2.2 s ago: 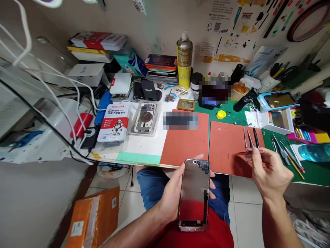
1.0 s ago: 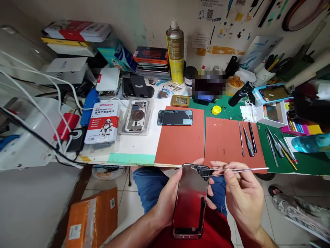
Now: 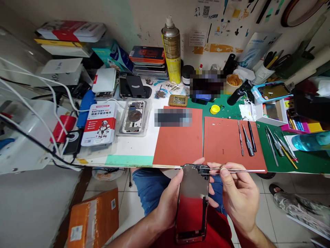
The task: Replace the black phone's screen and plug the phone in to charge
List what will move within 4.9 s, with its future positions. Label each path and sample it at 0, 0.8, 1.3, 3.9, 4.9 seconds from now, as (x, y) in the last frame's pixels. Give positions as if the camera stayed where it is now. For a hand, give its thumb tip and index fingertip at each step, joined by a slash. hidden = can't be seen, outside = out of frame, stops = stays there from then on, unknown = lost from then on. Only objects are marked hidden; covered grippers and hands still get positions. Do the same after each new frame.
silver-backed phone screen: (192, 203) (193, 201) (194, 200) hidden (181, 175)
metal tweezers: (235, 171) (228, 166) (230, 163) (258, 140) (258, 140)
gold-backed phone screen: (273, 91) (273, 91) (273, 91) (272, 87) (230, 140)
small black sensor flex cable: (203, 171) (204, 171) (205, 171) hidden (187, 156)
right hand: (223, 173)/(223, 170) (222, 166)/(221, 165) (223, 165)/(223, 163) (269, 88)/(272, 83) (215, 144)/(227, 145)

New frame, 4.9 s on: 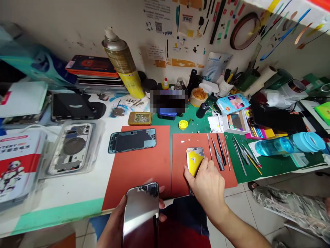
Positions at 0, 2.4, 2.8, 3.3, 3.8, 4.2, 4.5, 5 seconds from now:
silver-backed phone screen: (141, 220) (140, 216) (145, 233) outside outside (146, 242) (147, 239) outside
metal tweezers: (227, 152) (227, 152) (227, 152) (227, 152) (227, 152) (227, 152) (229, 151) (232, 160)
gold-backed phone screen: (195, 165) (233, 126) (236, 129) stops
small black sensor flex cable: (153, 189) (151, 193) (157, 192) (161, 203) (163, 206) (160, 200) stops
left hand: (132, 196)/(148, 182) (138, 195)/(158, 192) (134, 194)/(165, 195) (138, 203)/(167, 204) (141, 206)/(166, 201) (150, 213)/(153, 186) (149, 211)/(153, 188) (137, 204)/(161, 188)
right hand: (186, 166)/(199, 163) (235, 134)/(235, 124) (224, 149)/(224, 148) (169, 206)/(168, 218) (169, 209)/(168, 223) (222, 156)/(221, 155) (230, 152)/(228, 154) (230, 157)/(230, 148)

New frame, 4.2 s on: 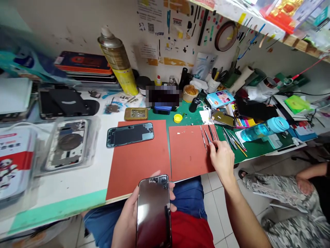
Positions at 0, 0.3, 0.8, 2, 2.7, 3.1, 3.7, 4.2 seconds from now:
silver-backed phone screen: (154, 214) (154, 213) (153, 221) (153, 236) (157, 234) (160, 233) (157, 234) (157, 233)
metal tweezers: (217, 136) (219, 139) (222, 146) (192, 177) (190, 181) (191, 181) (186, 174) (183, 172)
small black sensor flex cable: (163, 181) (162, 181) (163, 183) (166, 193) stops
left hand: (156, 188)/(154, 172) (155, 187)/(154, 175) (142, 185)/(162, 173) (143, 190)/(169, 185) (143, 192)/(169, 177) (146, 192)/(170, 178) (147, 193)/(170, 178) (150, 192)/(170, 177)
right hand: (213, 142)/(212, 143) (220, 140)/(219, 142) (220, 144)/(220, 136) (186, 182)/(189, 174) (182, 183)/(187, 180) (182, 183)/(187, 179) (178, 179)/(183, 175) (176, 175)/(181, 172)

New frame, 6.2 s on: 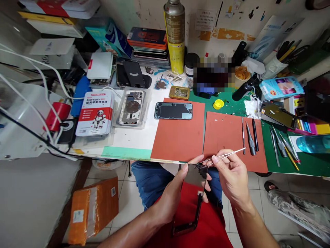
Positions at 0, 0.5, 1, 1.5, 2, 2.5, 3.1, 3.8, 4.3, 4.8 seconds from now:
metal tweezers: (223, 156) (221, 155) (218, 155) (216, 154) (215, 154) (214, 155) (228, 158) (226, 157) (219, 155) (219, 155)

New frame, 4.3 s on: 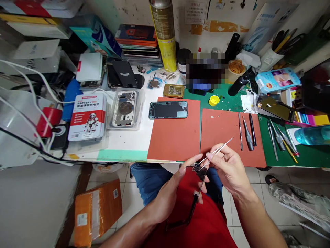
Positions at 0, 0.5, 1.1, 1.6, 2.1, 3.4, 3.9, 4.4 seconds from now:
silver-backed phone screen: (185, 197) (186, 197) (186, 197) (186, 195) (187, 185) (183, 184) (183, 180) (179, 177)
metal tweezers: (214, 152) (215, 153) (216, 154) (221, 152) (223, 175) (243, 134) (244, 129) (262, 135)
small black sensor flex cable: (201, 172) (202, 172) (202, 173) (200, 169) (194, 159) (226, 130) (228, 126) (227, 127)
left hand: (185, 164)/(201, 156) (186, 164)/(204, 159) (185, 165)/(205, 162) (183, 159)/(202, 156) (177, 154)/(191, 146) (177, 152)/(187, 144) (174, 149)/(186, 142) (170, 147)/(183, 140)
right hand: (208, 154)/(211, 156) (209, 153)/(212, 156) (209, 154)/(212, 157) (217, 148)/(217, 151) (206, 171)/(205, 172) (231, 132)/(229, 135) (232, 129)/(233, 132) (255, 137)/(253, 136)

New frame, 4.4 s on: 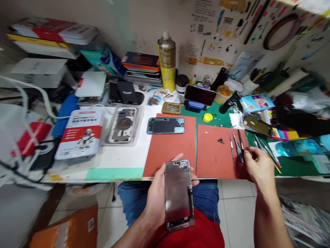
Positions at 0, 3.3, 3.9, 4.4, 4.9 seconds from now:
gold-backed phone screen: (257, 125) (241, 136) (185, 179) (183, 193) (185, 193)
left hand: (170, 163)/(181, 155) (197, 196)/(195, 184) (164, 165)/(189, 160) (165, 168)/(193, 169) (171, 167)/(195, 170)
right hand: (245, 151)/(244, 150) (254, 152)/(255, 145) (198, 202)/(194, 191) (201, 210)/(188, 214) (206, 199)/(196, 203)

